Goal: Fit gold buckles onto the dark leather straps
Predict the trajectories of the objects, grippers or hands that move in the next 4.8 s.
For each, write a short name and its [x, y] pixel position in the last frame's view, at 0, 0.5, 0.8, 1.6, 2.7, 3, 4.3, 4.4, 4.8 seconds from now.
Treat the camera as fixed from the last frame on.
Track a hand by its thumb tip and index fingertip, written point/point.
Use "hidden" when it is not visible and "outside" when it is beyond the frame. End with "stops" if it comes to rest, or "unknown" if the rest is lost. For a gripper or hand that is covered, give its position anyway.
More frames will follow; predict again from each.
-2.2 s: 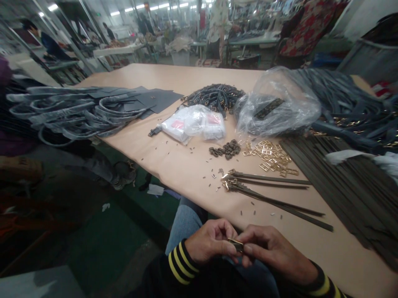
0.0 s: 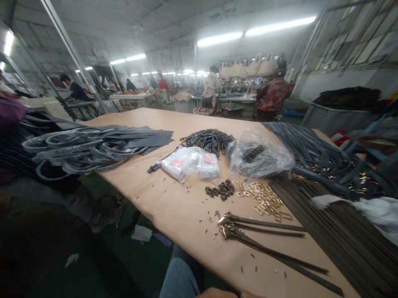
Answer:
dark leather strap: hidden outside outside [276, 262] [253, 242] [258, 228] stops
gold buckle: hidden outside outside [228, 261] [223, 240] [223, 236] [226, 241] stops
small dark leather loop: hidden hidden hidden hidden hidden [230, 203] [235, 239] [235, 239] [231, 240]

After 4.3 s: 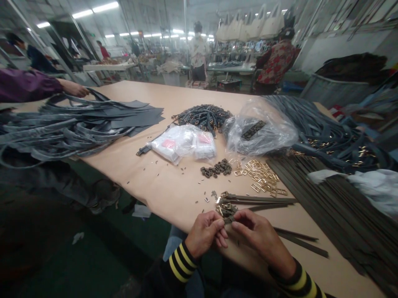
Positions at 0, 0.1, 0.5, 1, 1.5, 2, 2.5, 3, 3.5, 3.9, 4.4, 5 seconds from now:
dark leather strap: [256, 209] [255, 209] [256, 207] [257, 211] [256, 210] [243, 198] [236, 206] [253, 233] [237, 236] [241, 237] [244, 240] [233, 237]
gold buckle: [223, 221] [223, 221] [222, 222] [218, 223] [217, 222] [219, 223] [213, 220] [217, 227] [220, 231] stops
small dark leather loop: [231, 219] [231, 219] [227, 219] [226, 224] [225, 222] [227, 225] [229, 228] [230, 231] [232, 233] [234, 235] [236, 238] hidden
left hand: [227, 220]/[223, 228] [227, 219]/[223, 227] [225, 220]/[222, 227] [224, 224]/[224, 220] [226, 227]/[225, 224] [225, 225]/[221, 226] [223, 219]/[218, 222] [228, 227]/[225, 235] [229, 230]/[224, 242] [229, 240]/[230, 241] [229, 237]/[229, 241] [231, 240]/[231, 237]
right hand: [234, 223]/[234, 223] [232, 223]/[232, 223] [229, 222]/[229, 222] [229, 225]/[230, 228] [223, 222]/[229, 227] [228, 224]/[231, 230] [240, 210]/[236, 207] [256, 237]/[258, 245] [237, 246]/[234, 241] [233, 239]/[236, 243] [242, 244]/[244, 255] [231, 243]/[230, 253]

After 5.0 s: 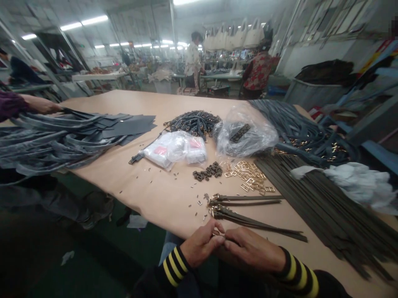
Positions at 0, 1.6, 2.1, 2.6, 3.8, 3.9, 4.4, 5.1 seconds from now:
dark leather strap: [228, 238] hidden hidden [268, 230] stops
gold buckle: [217, 233] hidden hidden [218, 214] stops
dark leather strap: hidden hidden hidden [221, 252] [203, 255] [199, 251] [245, 275] [216, 255]
right hand: [223, 242]/[224, 253] [284, 188]/[280, 188] unknown

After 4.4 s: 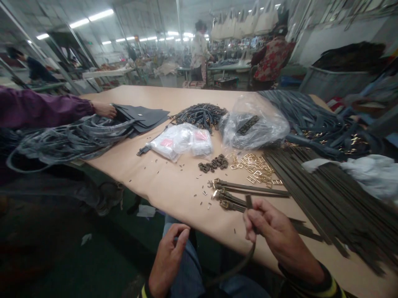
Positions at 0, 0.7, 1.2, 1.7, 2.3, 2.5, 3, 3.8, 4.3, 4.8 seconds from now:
dark leather strap: [248, 258] [219, 241] [220, 241] [221, 234] [220, 233] [224, 234] [222, 235] [222, 221] [225, 201] [228, 200]
small dark leather loop: hidden hidden hidden hidden hidden hidden hidden hidden [206, 168] [211, 193]
left hand: [190, 230]/[192, 232] [219, 229]/[217, 233] [217, 235]/[223, 243] [199, 227]/[203, 224] [207, 216]/[214, 224] [209, 218]/[215, 225] [211, 224]/[213, 223] [215, 209]/[215, 217] [205, 172]/[207, 172] [211, 190]/[206, 195]
right hand: [245, 211]/[245, 218] [217, 241]/[220, 249] [220, 243]/[220, 251] [223, 237]/[225, 244] [220, 235]/[227, 245] [225, 240]/[227, 249] [222, 239]/[221, 246] [222, 218]/[229, 233] [226, 199]/[228, 210] [226, 198]/[230, 212]

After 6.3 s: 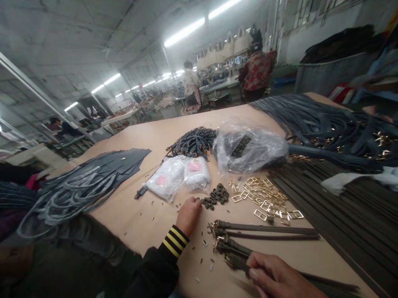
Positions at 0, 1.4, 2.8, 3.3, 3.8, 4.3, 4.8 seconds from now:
dark leather strap: [245, 267] hidden [268, 245] outside outside outside outside
gold buckle: hidden [246, 287] [254, 241] outside outside outside outside
left hand: [199, 206]/[201, 210] [244, 291]/outside [261, 244]/[254, 244] outside outside outside outside
right hand: [246, 265]/[253, 282] [237, 293]/[236, 292] [255, 247]/[254, 248] outside outside outside outside

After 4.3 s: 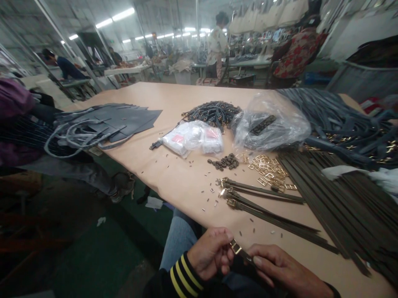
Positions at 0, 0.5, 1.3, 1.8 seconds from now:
dark leather strap: [246, 257] [243, 250] [237, 242] [241, 250]
left hand: [236, 233]/[233, 244] [246, 250]/[246, 246] [244, 242]/[237, 247] [244, 244]/[240, 250]
right hand: [251, 257]/[245, 271] [252, 258]/[243, 266] [239, 248]/[240, 259] [240, 238]/[242, 258]

